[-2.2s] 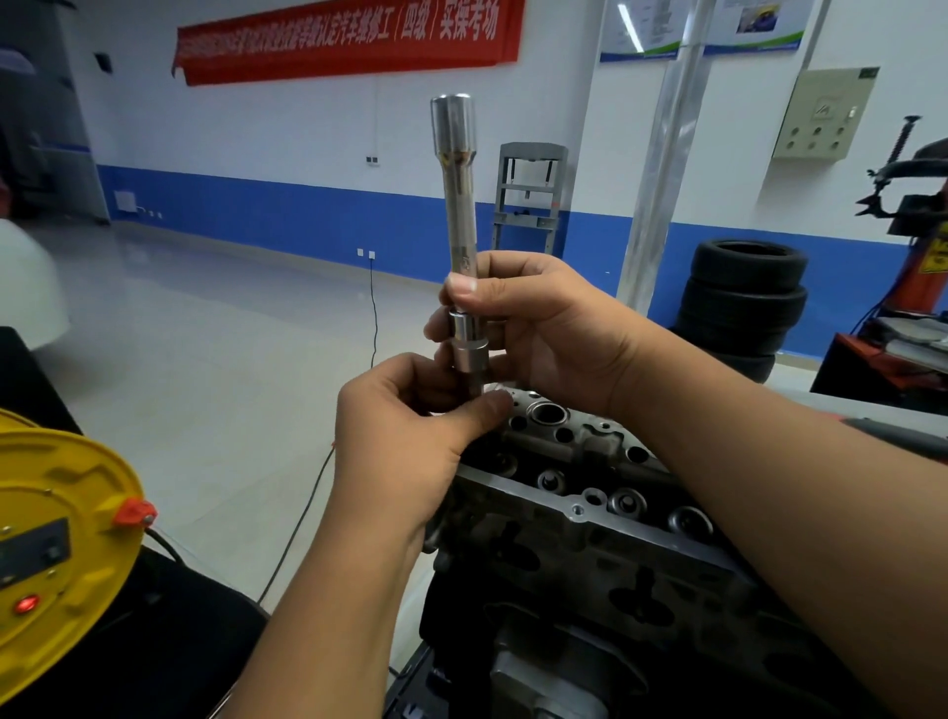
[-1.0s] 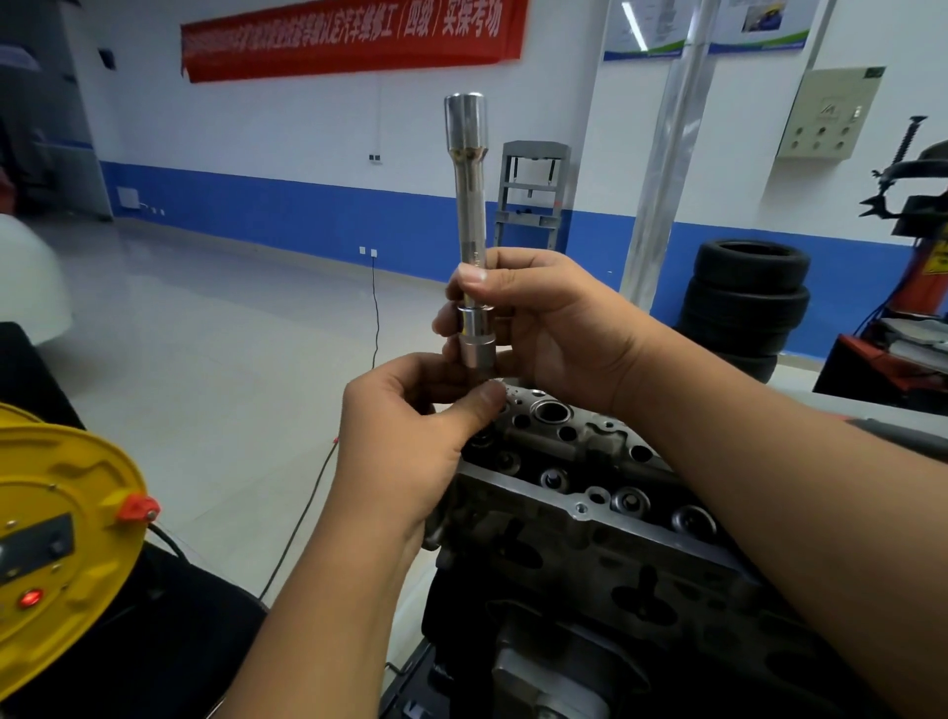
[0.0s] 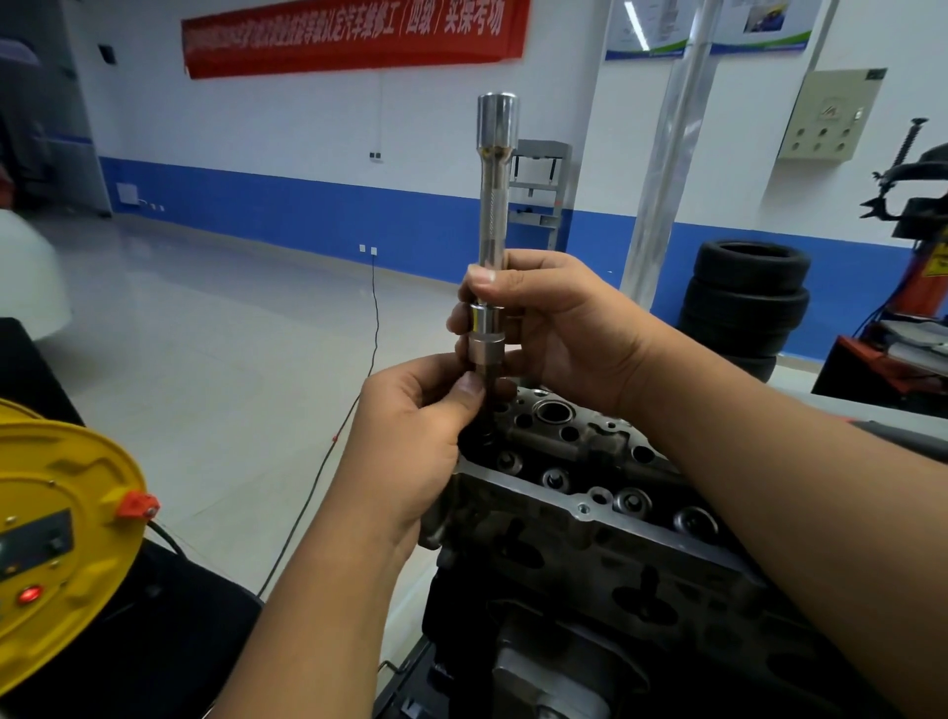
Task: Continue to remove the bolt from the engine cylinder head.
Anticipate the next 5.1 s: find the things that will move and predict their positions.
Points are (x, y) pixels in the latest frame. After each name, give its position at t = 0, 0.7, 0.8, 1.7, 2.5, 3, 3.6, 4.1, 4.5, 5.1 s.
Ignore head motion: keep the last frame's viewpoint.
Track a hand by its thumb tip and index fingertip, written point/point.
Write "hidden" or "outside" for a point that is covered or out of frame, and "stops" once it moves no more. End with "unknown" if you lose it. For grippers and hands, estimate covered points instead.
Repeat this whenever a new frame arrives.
left hand: (477, 375)/(506, 371) (483, 379)/(488, 366) (492, 383)/(483, 365) (489, 377)/(504, 372) (487, 372)/(504, 371) (478, 369)/(513, 362) (499, 380)/(494, 373) (495, 380)/(500, 370) (490, 378)/(513, 374) (369, 392)/(385, 408)
right hand: (465, 285)/(465, 297) (461, 288)/(458, 301) (459, 287)/(459, 301) (460, 287)/(460, 301) (457, 284)/(456, 303) (459, 283)/(455, 305) (456, 286)/(451, 308) (458, 287)/(459, 306) (459, 281)/(460, 305) (446, 244)/(470, 311)

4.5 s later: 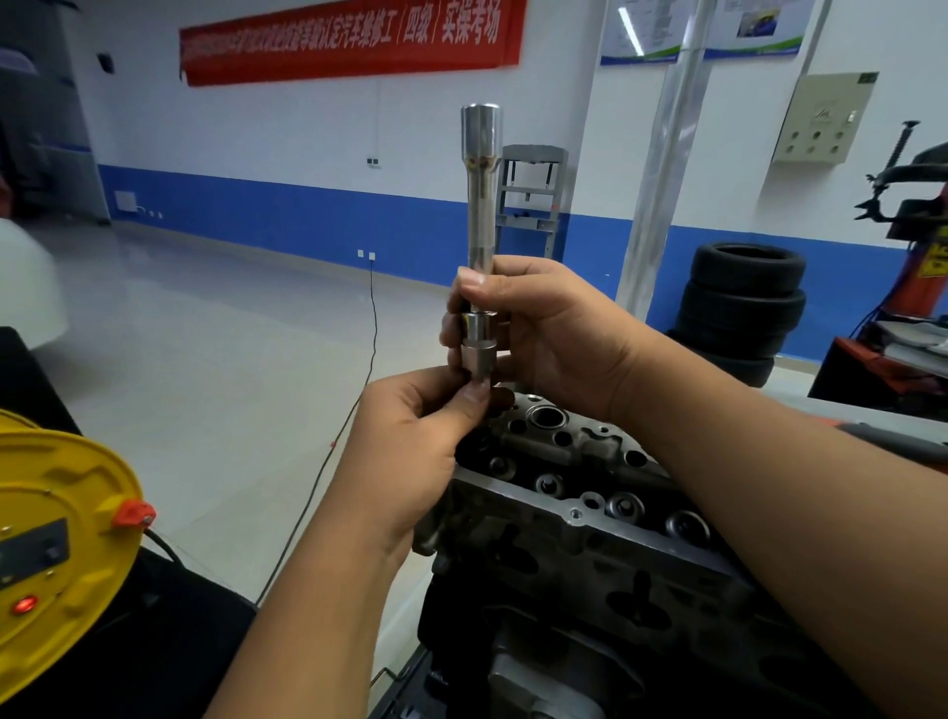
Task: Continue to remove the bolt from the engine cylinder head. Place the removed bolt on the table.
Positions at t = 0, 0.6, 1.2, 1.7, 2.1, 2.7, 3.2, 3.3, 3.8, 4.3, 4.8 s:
chrome socket extension bar with bit: (480, 262) (471, 267) (476, 188) (522, 273) (506, 274) (471, 271) (487, 280) (467, 275) (484, 133) outside hidden
long dark cylinder head bolt: hidden hidden hidden hidden hidden hidden (473, 447) (473, 447) (476, 392) outside hidden
left hand: (483, 384)/(505, 380) (363, 399)/(379, 414) (489, 457)/(495, 425) (441, 439)/(469, 416) (473, 416)/(499, 405) (478, 385)/(492, 379) (446, 410)/(442, 376) (421, 417)/(438, 387) (474, 384)/(493, 381) outside unknown
right hand: (450, 288)/(452, 313) (437, 252)/(461, 319) (421, 186)/(483, 259) (454, 275)/(480, 326) (446, 312)/(450, 350) (439, 214)/(450, 260) (442, 238)/(466, 300) (425, 253)/(448, 302) (435, 141)/(459, 185) outside unknown

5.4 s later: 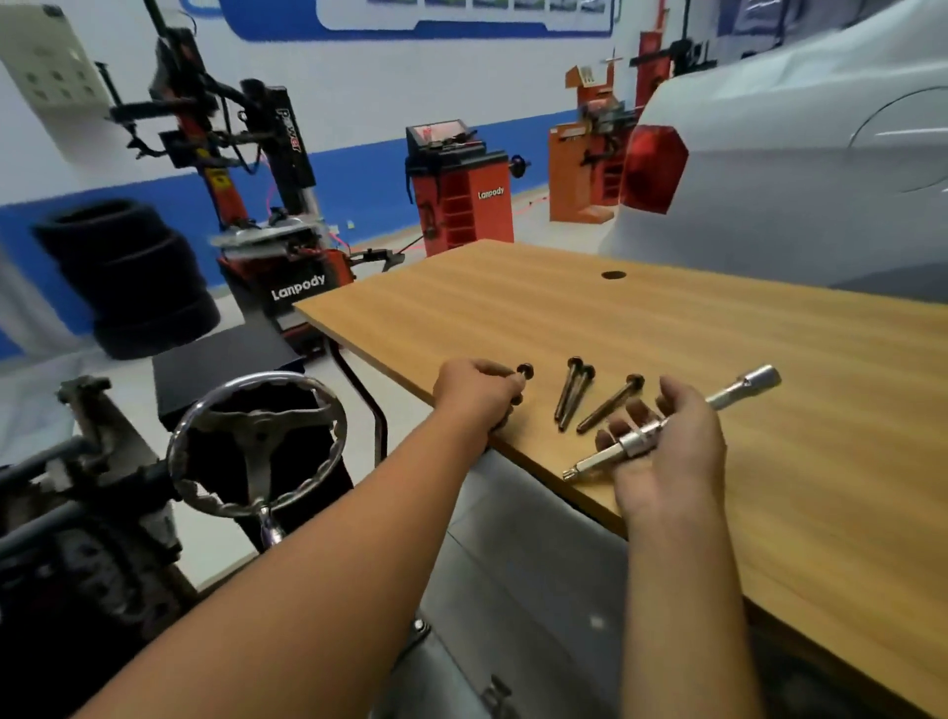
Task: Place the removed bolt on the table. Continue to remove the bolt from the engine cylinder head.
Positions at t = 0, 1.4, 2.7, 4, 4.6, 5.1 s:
chrome socket extension bar with bit: (674, 422) (344, 433) hidden outside outside outside
long dark cylinder head bolt: (511, 393) (539, 414) hidden hidden hidden hidden
left hand: (522, 379)/(515, 378) (369, 420)/(361, 443) unknown
right hand: (652, 381)/(646, 391) (390, 369)/(306, 405) outside outside outside outside

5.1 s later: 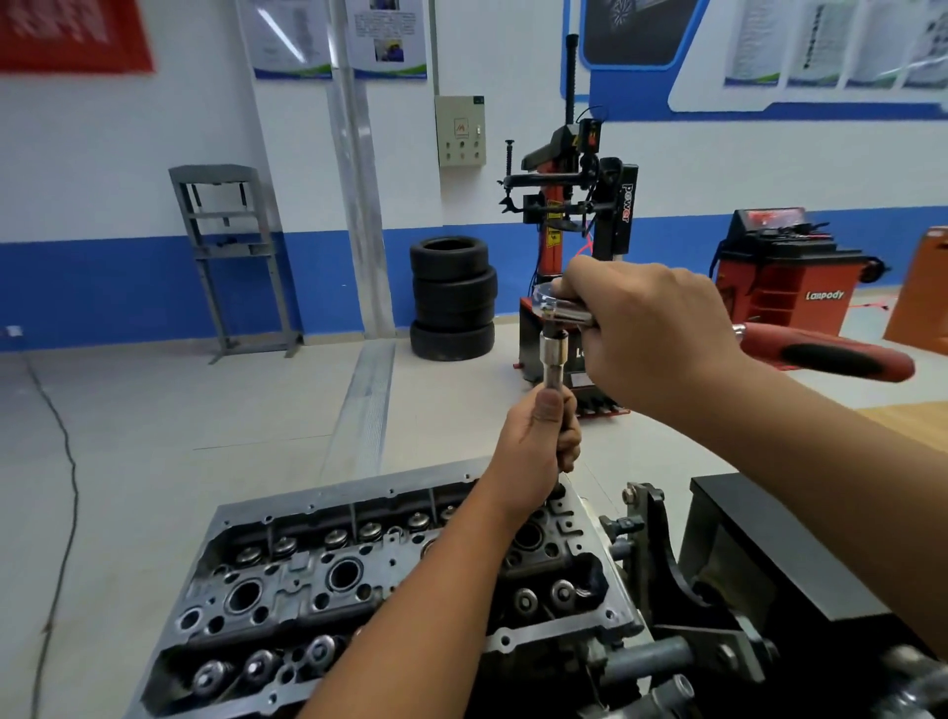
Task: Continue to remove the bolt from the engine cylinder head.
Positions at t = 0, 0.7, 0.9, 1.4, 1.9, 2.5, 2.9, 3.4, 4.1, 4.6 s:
ratchet wrench with red and black handle: (718, 335) (741, 361) (734, 360) (731, 351) (702, 335) (719, 336) (706, 330) (684, 311) (529, 288) (686, 307)
left hand: (556, 384)/(572, 419) (560, 391)/(574, 424) (602, 359)/(600, 363) unknown
right hand: (609, 314)/(584, 299) (561, 338)/(588, 316) (492, 305)/(574, 329) (548, 313)/(580, 324) (654, 354)/(702, 351) (694, 325)/(712, 338) (681, 312)/(711, 335) (642, 306)/(693, 314) (509, 278)/(531, 293) (593, 311)/(554, 297)

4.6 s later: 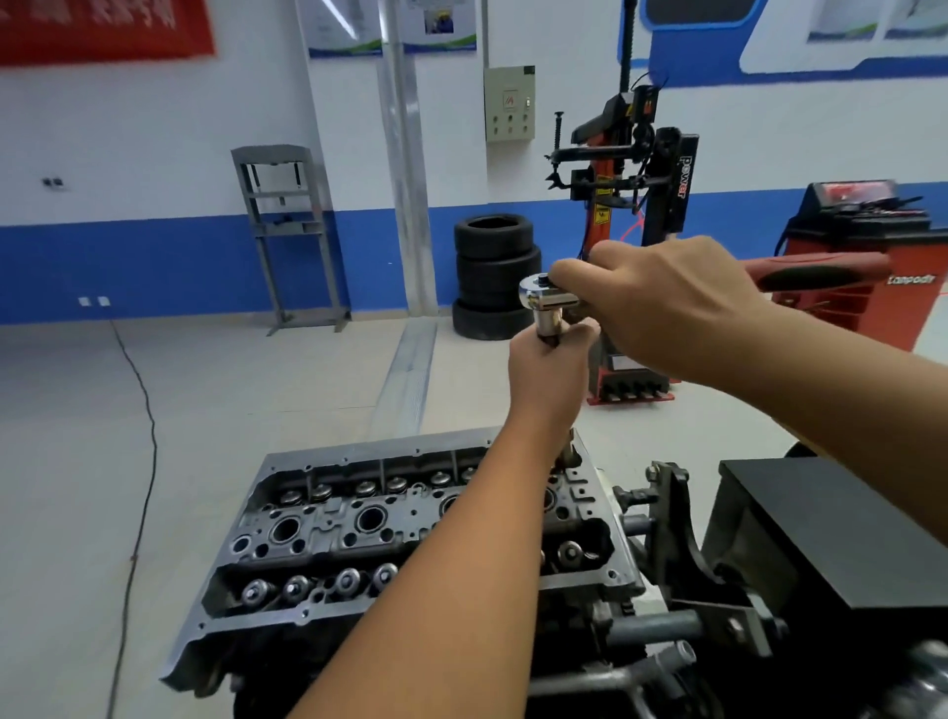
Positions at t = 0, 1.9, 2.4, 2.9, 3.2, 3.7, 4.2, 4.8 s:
chrome socket extension bar with bit: (557, 388) hidden (568, 374) (586, 378) (587, 380) (564, 372) (576, 374) (573, 376)
ratchet wrench with red and black handle: (704, 279) (380, 498) stops
right hand: (612, 283)/(574, 269) (514, 391)/(502, 383) (609, 359)/(605, 366) (555, 376)/(566, 378) (584, 368)/(564, 369) (568, 372)/(573, 381) (573, 365)/(557, 379) (568, 376)/(556, 382)

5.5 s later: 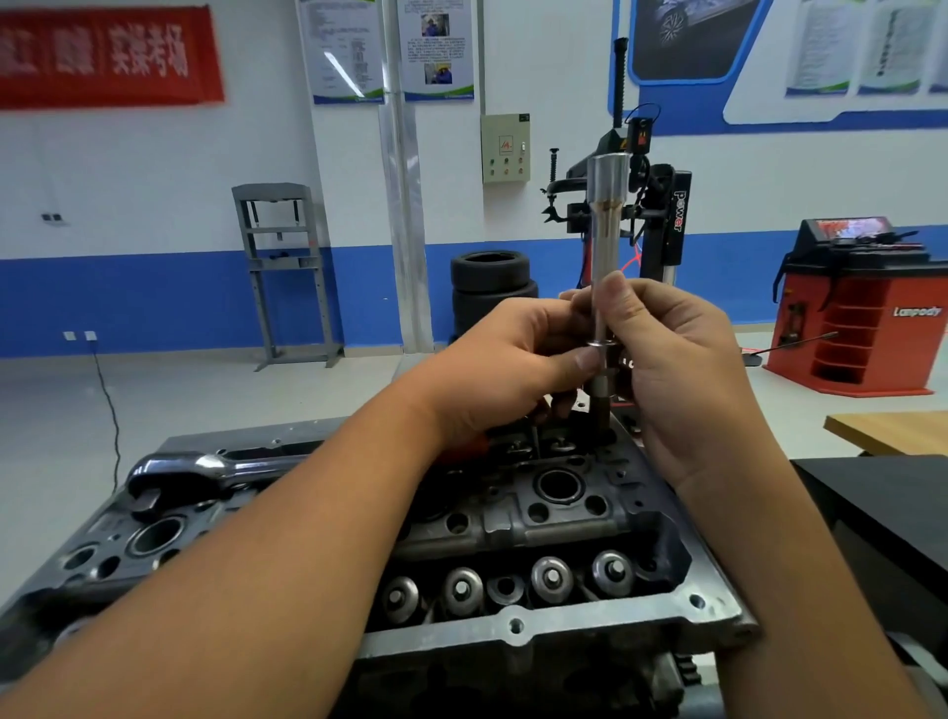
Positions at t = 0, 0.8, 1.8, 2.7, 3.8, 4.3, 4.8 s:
right hand: (608, 273)/(577, 306) (587, 295)/(583, 303) (594, 286)/(581, 304) (613, 264)/(585, 293) (620, 265)/(584, 297) (603, 267)/(593, 294) (596, 279)/(606, 309)

